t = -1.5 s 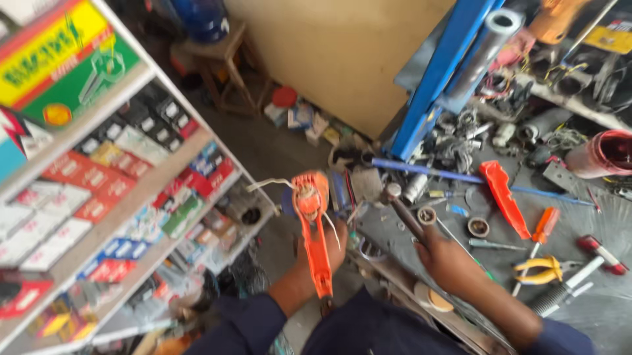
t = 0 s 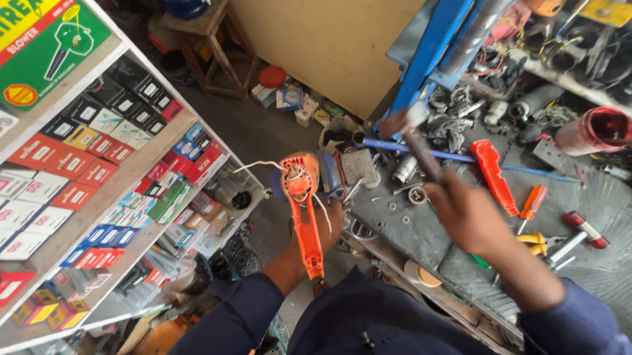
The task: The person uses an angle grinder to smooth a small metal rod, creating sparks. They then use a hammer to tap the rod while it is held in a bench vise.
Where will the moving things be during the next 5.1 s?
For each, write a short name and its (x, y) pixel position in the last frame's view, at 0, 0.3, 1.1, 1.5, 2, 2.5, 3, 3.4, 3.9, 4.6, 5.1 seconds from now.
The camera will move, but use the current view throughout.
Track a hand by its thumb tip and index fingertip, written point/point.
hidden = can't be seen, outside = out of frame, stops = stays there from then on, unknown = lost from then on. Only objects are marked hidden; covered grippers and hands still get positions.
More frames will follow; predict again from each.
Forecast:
steel hammer with reddish head: (423, 156) (593, 177) (384, 199) (433, 181) (412, 204) (414, 202) (420, 195) (425, 197) (418, 208) (413, 211) (413, 213)
small metal rod: (352, 191) (352, 191) (351, 193) (346, 200) (387, 229) (403, 227) (393, 232) (358, 207) (371, 214) (380, 227) (351, 232)
dirty dark rag: hidden hidden hidden hidden (387, 248) (400, 265) (391, 253) (360, 232) (373, 240) (386, 254) (363, 252)
left hand: (337, 212)/(331, 209) (340, 212)/(331, 210) (337, 209)/(332, 209) (345, 230)/(330, 224) (388, 259)/(384, 249) (398, 261)/(409, 262) (389, 260)/(381, 245) (364, 244)/(353, 231) (375, 252)/(368, 242) (387, 262)/(382, 256) (368, 254)/(363, 255)
right hand: (435, 197)/(442, 190) (549, 184)/(516, 185) (400, 213)/(408, 209) (423, 205)/(427, 212) (399, 236)/(404, 228) (402, 236)/(408, 225) (400, 233)/(411, 220) (420, 228)/(426, 227) (418, 227)/(424, 235) (408, 223)/(423, 241) (416, 234)/(420, 247)

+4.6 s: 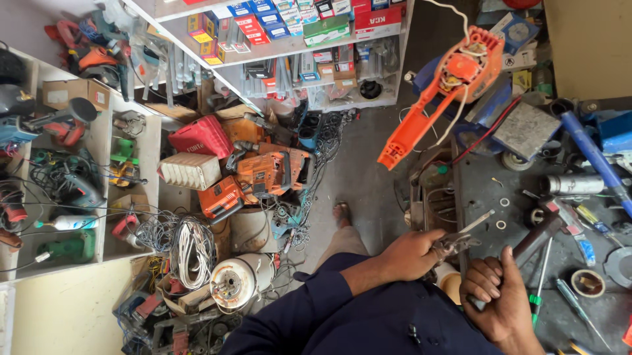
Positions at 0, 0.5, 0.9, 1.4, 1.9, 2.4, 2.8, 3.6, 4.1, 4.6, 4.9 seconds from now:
steel hammer with reddish head: (529, 245) (528, 246) (526, 251) (556, 236) (549, 197) (534, 199) outside outside outside outside outside
small metal rod: (477, 222) (447, 198) (486, 173) (504, 161) (499, 162) (503, 161) (499, 161) (501, 161) (497, 159) (486, 165) (507, 152)
dirty dark rag: (453, 246) (437, 223) (464, 195) (474, 174) (472, 170) (475, 168) stops
left hand: (447, 252)/(447, 243) (440, 228)/(433, 225) (464, 201)/(455, 192) (475, 181)/(460, 179) (481, 173)/(456, 174) (477, 175)/(452, 172) (478, 173)/(454, 172) (473, 176)/(458, 171) (471, 176)/(456, 170) (462, 182)/(451, 176) (474, 181)/(473, 161)
right hand: (509, 247)/(502, 275) (504, 263)/(494, 275) (501, 264)/(488, 271) (512, 259)/(502, 269) (518, 229)/(512, 238) (525, 235)/(538, 237) outside (588, 275)/(614, 265) outside (582, 249)/(587, 257) (622, 267)/(609, 272)

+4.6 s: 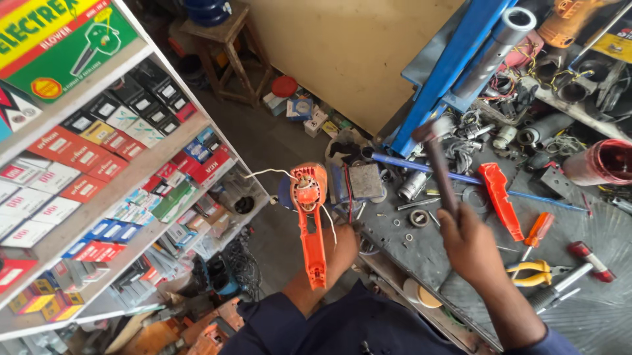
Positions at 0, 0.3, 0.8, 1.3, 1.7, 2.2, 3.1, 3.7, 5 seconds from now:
steel hammer with reddish head: (440, 173) (495, 175) (422, 207) (406, 210) (399, 214) (403, 215) (394, 217) (394, 215) (406, 208)
small metal rod: (359, 212) (361, 197) (363, 202) (361, 205) (362, 207) (360, 206) (361, 208) stops
dirty dark rag: (357, 219) (357, 218) (356, 224) (357, 229) (353, 228) (355, 231) (353, 229) (350, 228) (347, 231)
left hand: (357, 234)/(348, 235) (363, 229)/(350, 216) (359, 240)/(347, 209) (368, 246)/(355, 224) (359, 232)/(350, 223) (364, 233)/(356, 224) (365, 232)/(352, 215) (360, 226)/(344, 219) (356, 225)/(342, 229)
right hand: (444, 219)/(451, 220) (464, 223)/(464, 228) (421, 245)/(421, 249) (409, 250)/(415, 256) (406, 252)/(414, 259) (409, 253)/(417, 255) (404, 250)/(413, 255) (404, 246)/(411, 248) (410, 238)/(420, 240)

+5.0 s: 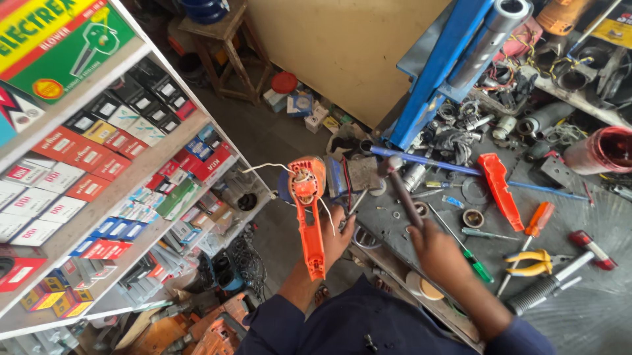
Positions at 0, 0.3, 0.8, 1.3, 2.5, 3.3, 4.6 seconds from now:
steel hammer with reddish head: (404, 199) (499, 156) (418, 188) (397, 203) (589, 237) (414, 183) (489, 172)
small metal rod: (357, 203) (358, 200) (358, 199) (360, 201) (357, 195) (357, 194) (370, 221)
dirty dark rag: (346, 223) (347, 222) (346, 220) (350, 221) (347, 217) (346, 218) (352, 242)
left hand: (354, 217)/(341, 220) (354, 217)/(343, 217) (353, 215)/(345, 214) (355, 213)/(348, 208) (351, 214)/(343, 212) (353, 216)/(343, 208) (366, 244)/(355, 236)
right hand: (408, 229)/(419, 230) (480, 214)/(474, 212) (429, 223)/(438, 224) (410, 231)/(421, 223) (524, 233)/(487, 232) (418, 224)/(426, 229) (467, 222)/(467, 225)

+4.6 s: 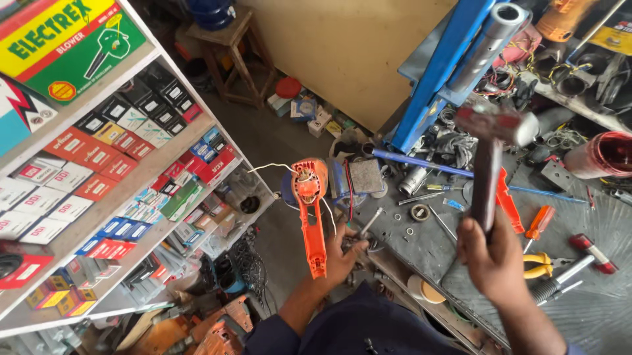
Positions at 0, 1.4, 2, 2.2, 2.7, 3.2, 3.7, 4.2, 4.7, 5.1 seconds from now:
steel hammer with reddish head: (487, 173) (611, 326) stops
small metal rod: (371, 222) (578, 332) outside outside outside (594, 308) (579, 315) (572, 325) (556, 322) (544, 315)
dirty dark rag: (353, 243) outside outside outside outside (548, 332) (548, 338) (555, 354) outside outside
left hand: (367, 244)/(356, 236) outside/(551, 339) outside outside outside/(627, 340) (551, 303)/(555, 291) (532, 308)/(564, 314) (519, 338)/(539, 335) (543, 353)/(542, 334) (530, 343)/(533, 328)
right hand: (466, 222)/(465, 225) outside outside outside (606, 353)/(591, 344) outside/(555, 345) (550, 347)/(556, 338) outside outside outside

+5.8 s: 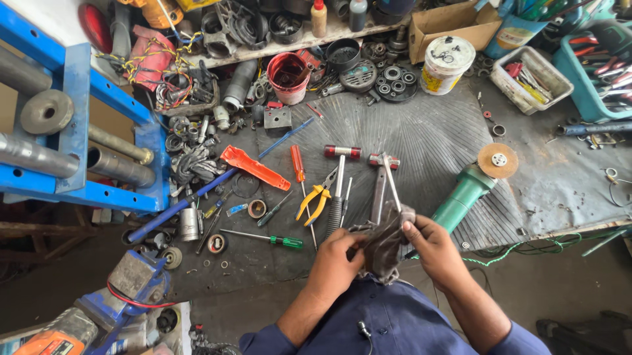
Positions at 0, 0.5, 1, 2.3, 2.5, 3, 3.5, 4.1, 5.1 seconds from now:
small metal rod: (391, 182) (380, 177) (385, 204) (378, 210) (368, 226) (360, 210) (338, 222) (332, 238) (397, 192)
dirty dark rag: (384, 247) (413, 229) (416, 244) (412, 245) (411, 254) (398, 255) (371, 267) (365, 290) (413, 251)
left hand: (362, 251)/(365, 233) (413, 242)/(412, 222) (404, 255)/(392, 239) (413, 233)/(406, 230) (399, 232)/(394, 228) (390, 231)/(392, 230) (365, 246)/(364, 238) (360, 254)/(365, 255) (412, 233)/(415, 234)
right hand: (405, 224)/(394, 220) (429, 210)/(431, 200) (430, 213)/(428, 201) (419, 230)/(411, 218) (416, 239)/(408, 225) (404, 244)/(410, 231) (379, 251)/(373, 241) (374, 275)/(370, 263) (430, 256)/(432, 236)

